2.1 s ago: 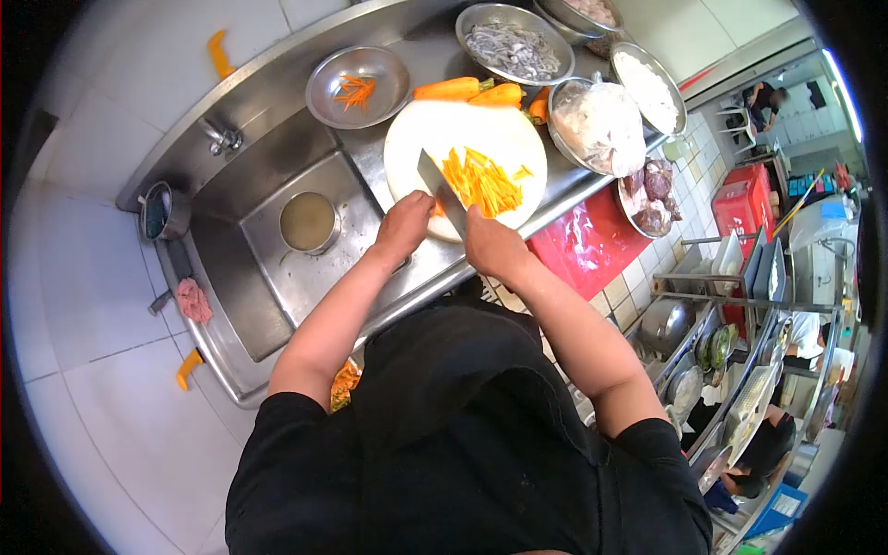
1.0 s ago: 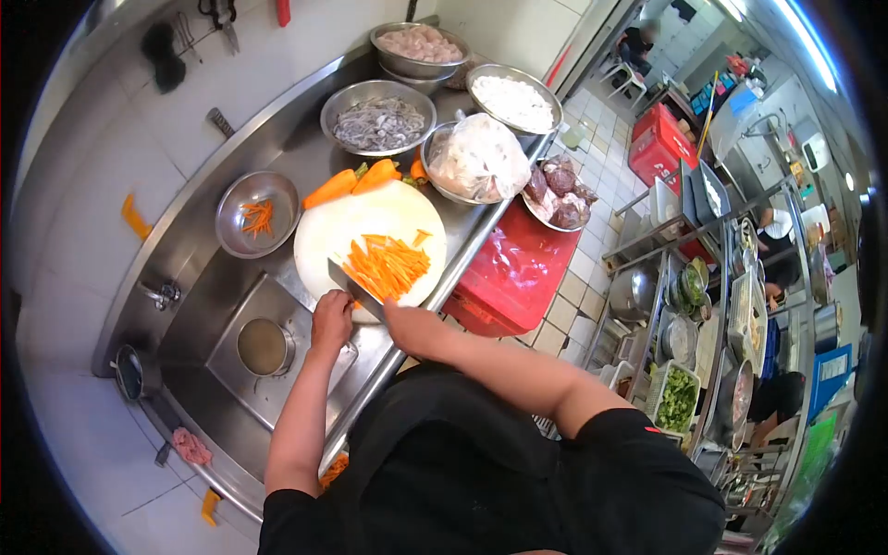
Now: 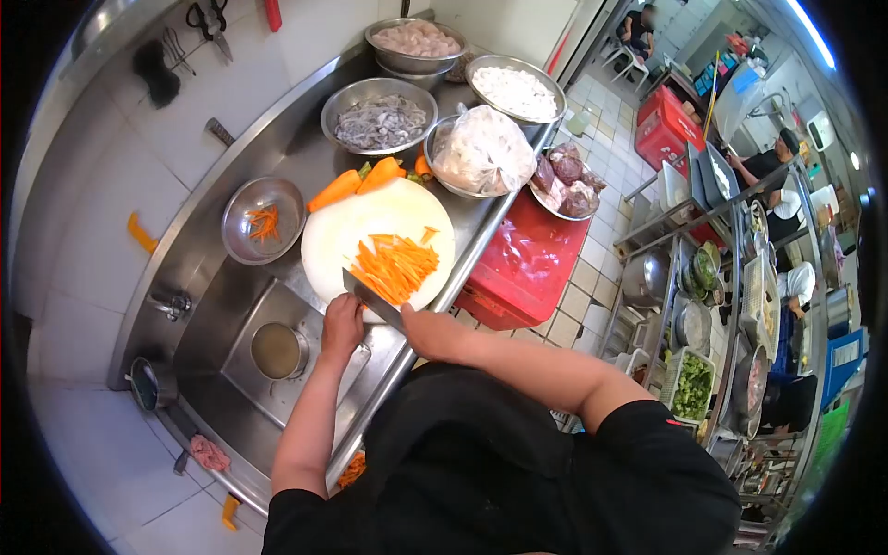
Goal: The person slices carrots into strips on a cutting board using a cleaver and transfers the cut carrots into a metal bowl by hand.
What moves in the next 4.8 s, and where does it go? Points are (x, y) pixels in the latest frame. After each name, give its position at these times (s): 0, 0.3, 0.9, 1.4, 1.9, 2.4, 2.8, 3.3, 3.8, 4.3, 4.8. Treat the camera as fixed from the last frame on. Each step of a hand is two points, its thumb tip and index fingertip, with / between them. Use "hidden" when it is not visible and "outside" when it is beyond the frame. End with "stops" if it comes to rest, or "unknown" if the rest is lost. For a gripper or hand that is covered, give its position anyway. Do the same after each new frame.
cleaver with wooden handle: (375, 301) (365, 291) (399, 277) (433, 287) (428, 295) (462, 246) (423, 254) (447, 256) (420, 272) (424, 267) (354, 228)
large pile of carrot strips: (395, 266) (395, 266) (395, 266) (398, 259) (405, 260) (400, 266) (401, 267) (399, 271) (390, 256) (396, 243) (337, 194)
left hand: (361, 304)/(360, 300) (361, 304)/(361, 299) (353, 287)/(341, 271) (428, 287)/(409, 257) (409, 270)/(387, 229) (389, 262)/(347, 246) (394, 248)/(364, 227) (397, 257)/(375, 235) (417, 258)/(387, 233) (410, 242)/(398, 222) (344, 199)/(326, 179)
right hand: (411, 326)/(411, 316) (406, 313)/(407, 304) (444, 305)/(438, 292) (454, 305)/(455, 288) (477, 313)/(477, 296) (483, 275)/(489, 264) (447, 277)/(450, 265) (472, 273)/(468, 277) (434, 281)/(434, 284) (431, 276)/(432, 279) (360, 231)/(360, 235)

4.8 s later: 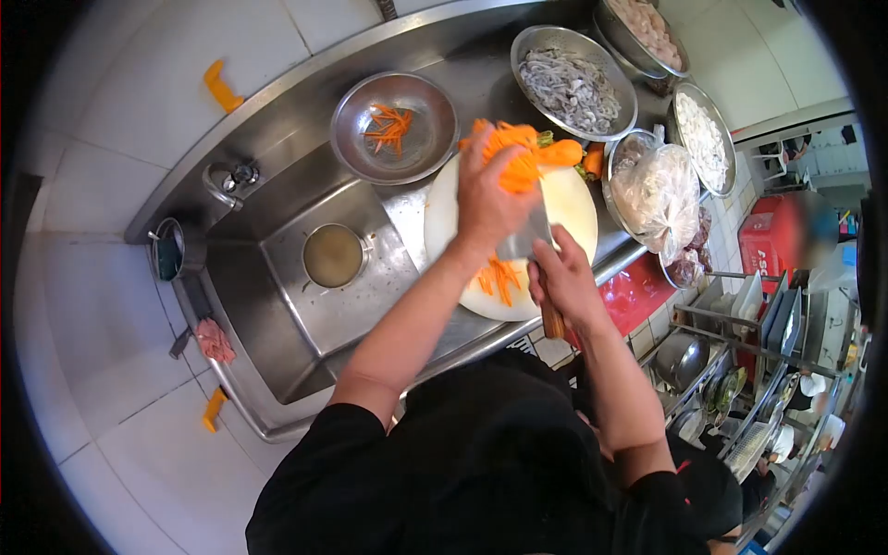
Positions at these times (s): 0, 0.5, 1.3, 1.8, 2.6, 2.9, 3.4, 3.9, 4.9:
cleaver with wooden handle: (527, 229) (446, 140) (446, 124) (585, 250) (574, 247) (591, 248) (604, 251) (565, 266) (562, 306)
large pile of carrot strips: (508, 155) (392, 132) stops
small bunch of carrot strips: (498, 279) (498, 279) (498, 279) (498, 279) (498, 279) (517, 269) (507, 266) (497, 263) (497, 263)
left hand: (527, 181)/(519, 146) (415, 102)/(406, 88) (434, 105)/(423, 70) (455, 196)/(459, 187) (535, 217)/(533, 199) (527, 234)/(525, 230) (520, 245)/(523, 234) (495, 245)/(503, 230) (483, 232)/(483, 227)
right hand: (534, 240)/(528, 241) (460, 154)/(460, 162) (452, 147)/(455, 154) (594, 293)/(599, 283) (602, 274)/(596, 273) (616, 272)/(611, 273) (623, 276)/(616, 278) (585, 291)/(578, 290) (572, 336)/(567, 340)

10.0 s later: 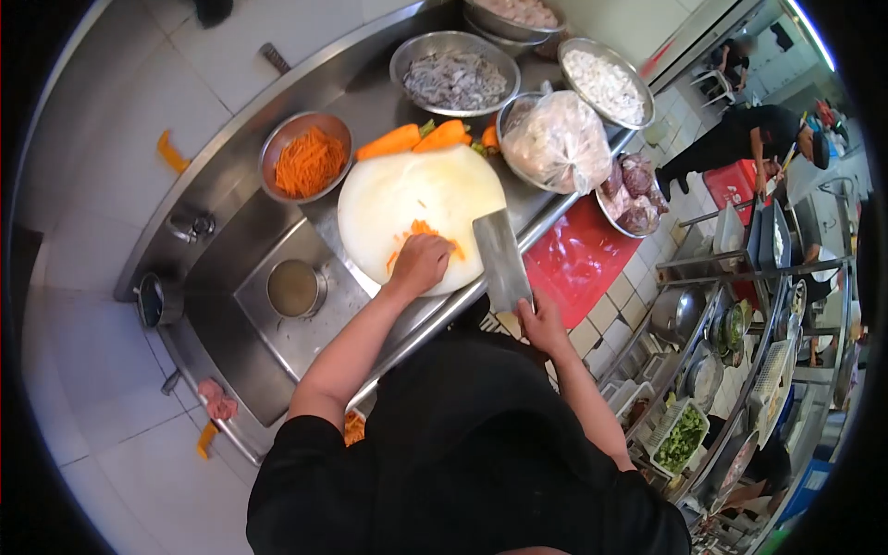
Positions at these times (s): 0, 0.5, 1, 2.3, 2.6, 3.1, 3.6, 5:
cleaver with wooden handle: (504, 262) (484, 262) (477, 257) (501, 260) (489, 268) (452, 273) (368, 205) (481, 256)
small bunch of carrot strips: (423, 241) (418, 243) (415, 244) (430, 251) (428, 254) (431, 245) (335, 162) hidden
left hand: (447, 250)/(450, 247) (453, 247)/(453, 244) (455, 248)/(454, 245) (414, 231)/(425, 223) (418, 214)/(424, 203) (444, 244)/(425, 213) (343, 150)/(335, 140) (365, 138)/(361, 114)
right hand: (520, 297)/(520, 296) (512, 299)/(518, 294) (512, 291)/(514, 287) (521, 292)/(524, 287) (506, 296)/(504, 301) (466, 292)/(466, 293) (382, 219)/(390, 224) (496, 285)/(501, 279)

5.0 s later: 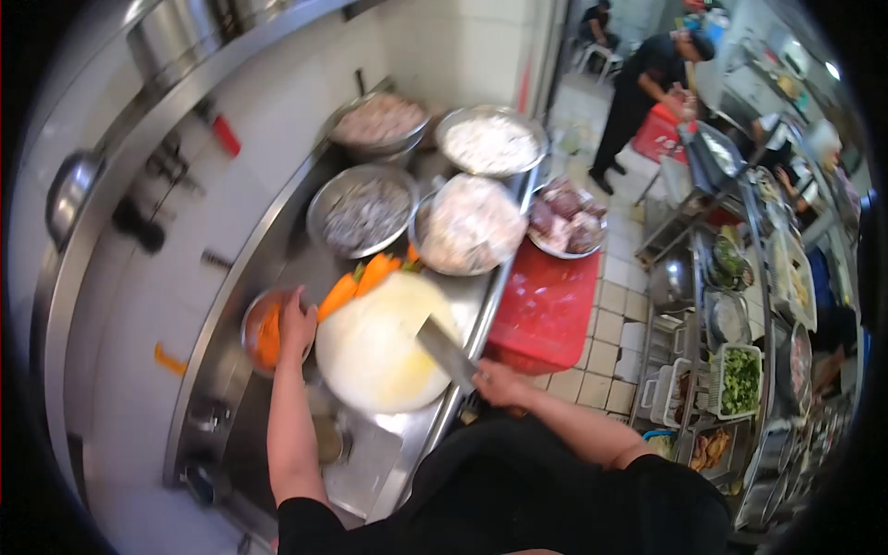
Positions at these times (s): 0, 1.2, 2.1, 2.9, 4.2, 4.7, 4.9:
cleaver with wooden handle: (448, 355) (468, 366) (430, 355) (423, 355) (448, 353) (443, 367) (448, 362)
large peeled carrot: (337, 296) (379, 377) (401, 366) (404, 366) (384, 344) (389, 350) (388, 366)
left hand: (313, 304)/(302, 285) (353, 406)/(349, 394) (406, 371)/(398, 345) (409, 373)/(400, 346) (374, 346)/(358, 322) (378, 351)/(388, 336) (385, 377)/(380, 361)
right hand: (472, 372)/(475, 365) (500, 383)/(497, 375) (466, 380)/(464, 370) (466, 381)/(465, 374) (480, 374)/(485, 369) stops

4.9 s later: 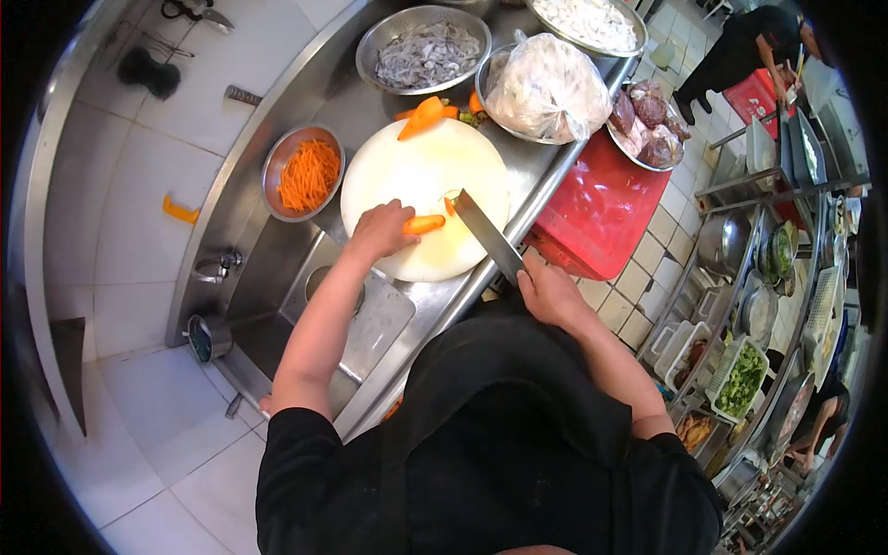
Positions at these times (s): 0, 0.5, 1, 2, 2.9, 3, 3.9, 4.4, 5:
cleaver with wooden handle: (490, 237) (462, 231) (465, 239) (479, 191) (461, 183) (460, 182) (453, 189) stops
large peeled carrot: (419, 225) (426, 238) (422, 241) (394, 218) stops
carrot top with green stem: (451, 204) (451, 204) (451, 204) (449, 213) (418, 249) (419, 248) (412, 252) (384, 338) (429, 455)
left hand: (413, 237)/(412, 217) (426, 250)/(424, 224) (425, 250)/(419, 228) (443, 221)/(452, 198) (427, 251)/(421, 238) (427, 250)/(421, 237) (423, 253)/(416, 239) (378, 336)/(377, 321) (418, 444)/(427, 444)
right hand: (522, 271)/(527, 265) (498, 268)/(504, 264) (500, 273)/(506, 269) (515, 234)/(516, 218) (505, 241)/(506, 212) (505, 247)/(506, 219) (586, 376)/(590, 370) (599, 343)/(598, 347) (600, 352)/(601, 355)

